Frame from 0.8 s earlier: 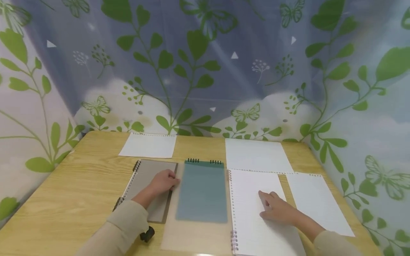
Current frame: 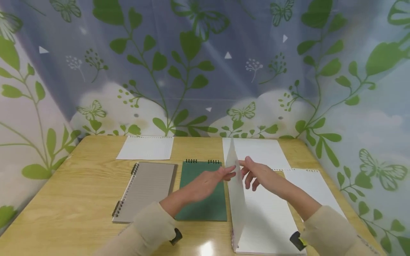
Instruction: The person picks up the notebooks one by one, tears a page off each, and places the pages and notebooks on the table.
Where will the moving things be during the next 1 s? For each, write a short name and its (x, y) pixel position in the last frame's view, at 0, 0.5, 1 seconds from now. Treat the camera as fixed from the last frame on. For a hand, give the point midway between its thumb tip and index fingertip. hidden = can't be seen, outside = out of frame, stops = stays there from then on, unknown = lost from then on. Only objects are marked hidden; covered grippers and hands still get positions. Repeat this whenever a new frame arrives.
left hand: (230, 165) (247, 195) unknown
right hand: (237, 162) (269, 172) (282, 195)

